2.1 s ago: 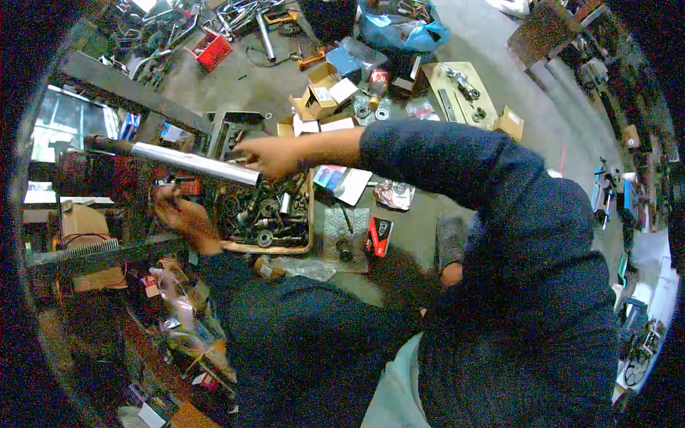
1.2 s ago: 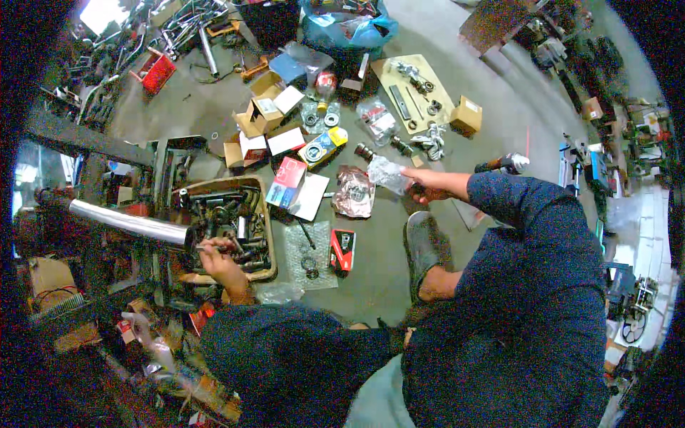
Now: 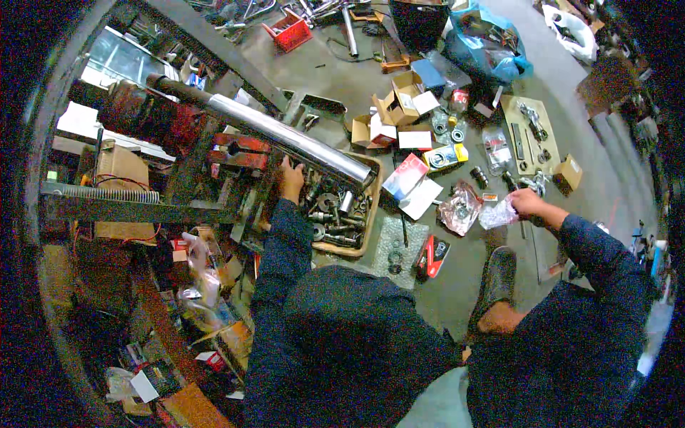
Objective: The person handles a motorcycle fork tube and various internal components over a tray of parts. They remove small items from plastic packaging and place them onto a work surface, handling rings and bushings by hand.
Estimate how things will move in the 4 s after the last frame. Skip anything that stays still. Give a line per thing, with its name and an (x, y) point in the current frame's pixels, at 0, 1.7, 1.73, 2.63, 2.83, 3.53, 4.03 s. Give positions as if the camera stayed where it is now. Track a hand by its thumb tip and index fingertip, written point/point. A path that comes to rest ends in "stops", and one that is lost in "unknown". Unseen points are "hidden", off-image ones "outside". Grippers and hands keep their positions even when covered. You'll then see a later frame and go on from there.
small clear plastic bag: (498, 213) (520, 199) stops
steel camshaft with bearing: hidden (278, 200) (274, 201) (266, 187) (256, 179) (258, 145) hidden
red slotted press plate: (240, 151) (240, 151) (240, 151) (238, 159) (231, 158) (262, 138) (260, 153)
left hand: (293, 160)/(289, 156) (282, 207)/(273, 192) (277, 208)/(271, 192) (274, 195)/(264, 183) (264, 182)/(256, 165) (259, 157)/(243, 163) (242, 156)/(248, 159)
right hand: (509, 201)/(507, 202) (295, 205)/(288, 197) (291, 204)/(285, 198) (271, 176)/(266, 160) (255, 165)/(248, 154) (256, 128)/(261, 117) (250, 142)/(251, 135)

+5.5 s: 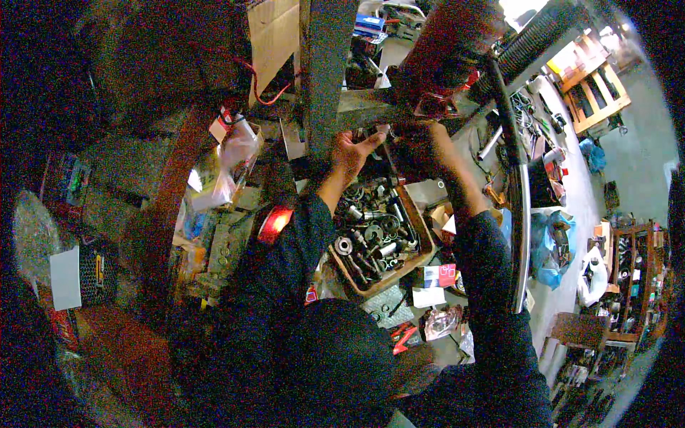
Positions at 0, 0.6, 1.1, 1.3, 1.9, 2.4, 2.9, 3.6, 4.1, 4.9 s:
chrome tube jack handle: (520, 233) (520, 233) (520, 233) (520, 233) (505, 228) (502, 226) (502, 226) (511, 230) (602, 240) (637, 149)
short steel pin: hidden hidden (354, 144) (365, 129) (378, 121) (367, 119) (369, 118) hidden hidden hidden
left hand: (386, 138)/(380, 130) (379, 133)/(367, 125) (348, 147)/(347, 133) (354, 128)/(350, 119) (371, 117)/(368, 110) (351, 124)/(352, 119) (370, 118)/(367, 116) (382, 117)/(386, 115) (389, 120)/(392, 126) (375, 117)/(378, 121)
right hand: (405, 138)/(401, 129) (409, 143)/(407, 130) (434, 174)/(436, 157) (460, 236)/(457, 224) (480, 271)/(477, 259) (422, 136)/(408, 136) (425, 87)/(414, 92) (456, 207)/(472, 188) (553, 268)/(587, 244) (596, 214)/(604, 184)

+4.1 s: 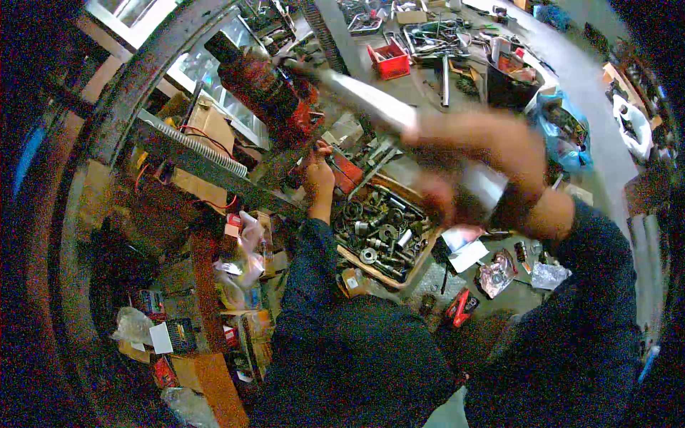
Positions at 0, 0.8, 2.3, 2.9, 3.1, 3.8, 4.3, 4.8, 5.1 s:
chrome tube jack handle: (412, 123) (351, 16) (396, 115) stops
steel camshaft with bearing: hidden hidden hidden hidden hidden (321, 158) (320, 167) (311, 175) hidden
left hand: (323, 150)/(330, 152) (316, 154)/(322, 154) (325, 150)/(329, 148) (323, 151)/(323, 145) (324, 154)/(322, 146) (322, 162)/(317, 146) (311, 159)/(311, 158) (313, 167)/(313, 161) (298, 170)/(294, 168)
right hand: (420, 185)/(408, 142) (423, 98)/(396, 69) (307, 126)/(319, 133) (311, 129)/(325, 132) (325, 149)/(330, 137) (334, 140)/(334, 132) (330, 170)/(340, 157) (324, 165)/(333, 160) (319, 171)/(328, 149)

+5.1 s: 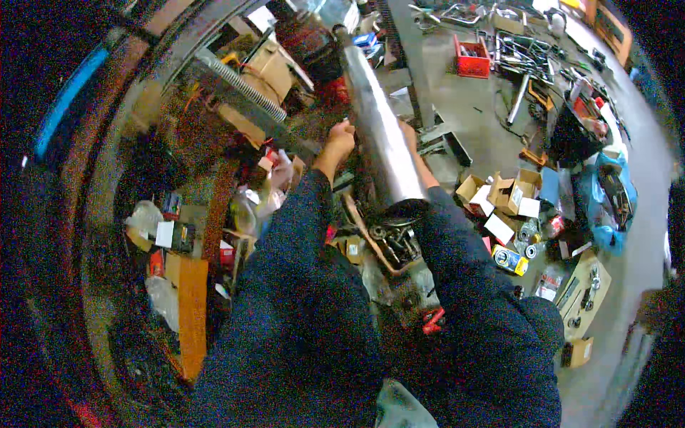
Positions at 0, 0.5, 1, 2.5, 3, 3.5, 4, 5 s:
chrome tube jack handle: (378, 126) (378, 126) (378, 126) (378, 126) (378, 126) (378, 126) (378, 126) outside
left hand: (362, 130)/(361, 127) (389, 134)/(389, 132) (384, 127)/(382, 122) (380, 134)/(365, 119) (386, 131)/(387, 121) (358, 118)/(364, 119) (376, 120)/(378, 115) (386, 122)/(390, 118)
right hand: (375, 138)/(391, 121) (384, 145)/(393, 128) (381, 151)/(400, 119) (396, 113)/(397, 109) (389, 112)/(388, 109) (396, 83)/(404, 88) (366, 86)/(375, 105) (355, 20)/outside

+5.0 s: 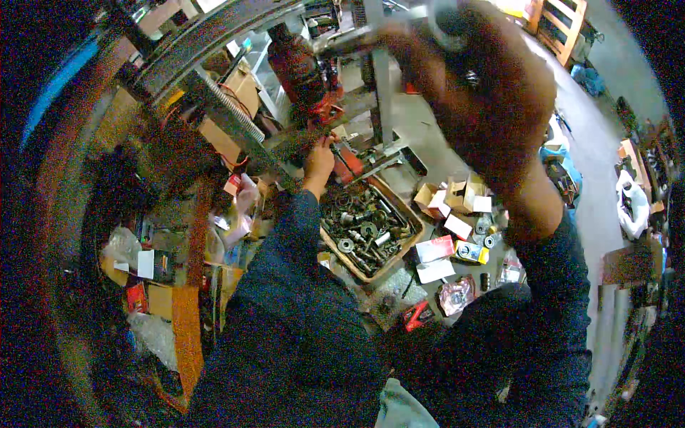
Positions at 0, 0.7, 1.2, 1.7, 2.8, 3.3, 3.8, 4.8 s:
chrome tube jack handle: (405, 29) (394, 161) (371, 170) (387, 171) (401, 57) (398, 100) (350, 177) (402, 125)
left hand: (330, 140)/(333, 136) (339, 136)/(342, 135) (317, 138)/(319, 134) (330, 143)/(332, 129) (318, 149)/(321, 147) (324, 145)/(324, 142) (322, 143)/(326, 134) (327, 148)/(329, 139)
right hand: (391, 46)/(414, 14) (409, 214)/(400, 203) (390, 226)/(373, 216) (401, 219)/(394, 206) (397, 124)/(410, 90) (417, 152)/(404, 135) (392, 219)/(386, 214) (403, 160)/(391, 145)

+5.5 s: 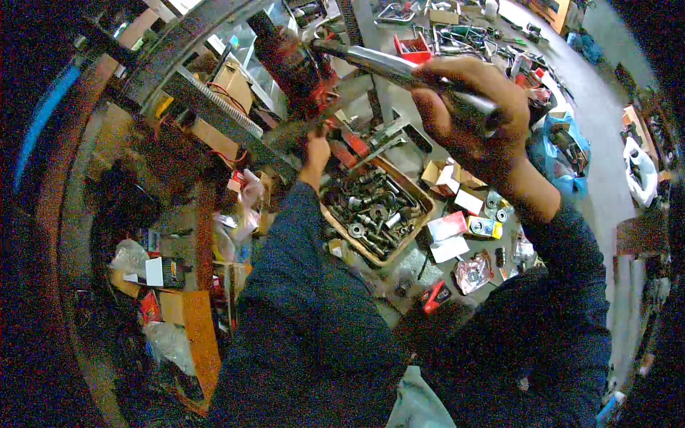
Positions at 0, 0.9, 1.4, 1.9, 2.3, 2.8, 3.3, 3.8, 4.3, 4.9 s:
chrome tube jack handle: (412, 77) (409, 139) stops
steel camshaft with bearing: hidden hidden (353, 200) (304, 214) (307, 206) (326, 160) (354, 127) (348, 131) (344, 133) hidden
short steel pin: hidden (338, 226) (282, 242) (263, 221) (262, 216) (309, 167) (344, 161) (342, 162) (327, 158) (326, 154)
left hand: (337, 132)/(336, 131) (338, 231)/(329, 226) (290, 253)/(286, 252) (300, 230)/(288, 211) (301, 220)/(286, 208) (334, 168)/(315, 170) (360, 148)/(350, 156) (362, 154)/(348, 162) (340, 153)/(330, 158) (349, 149)/(335, 148)
right hand: (428, 94)/(431, 69) (381, 171)/(382, 166) (361, 200)/(355, 198) (323, 209)/(315, 211) (328, 215)/(317, 197) (339, 173)/(331, 149) (354, 119)/(363, 108) (345, 130)/(345, 120) (349, 135)/(339, 122) (354, 140)/(346, 124)

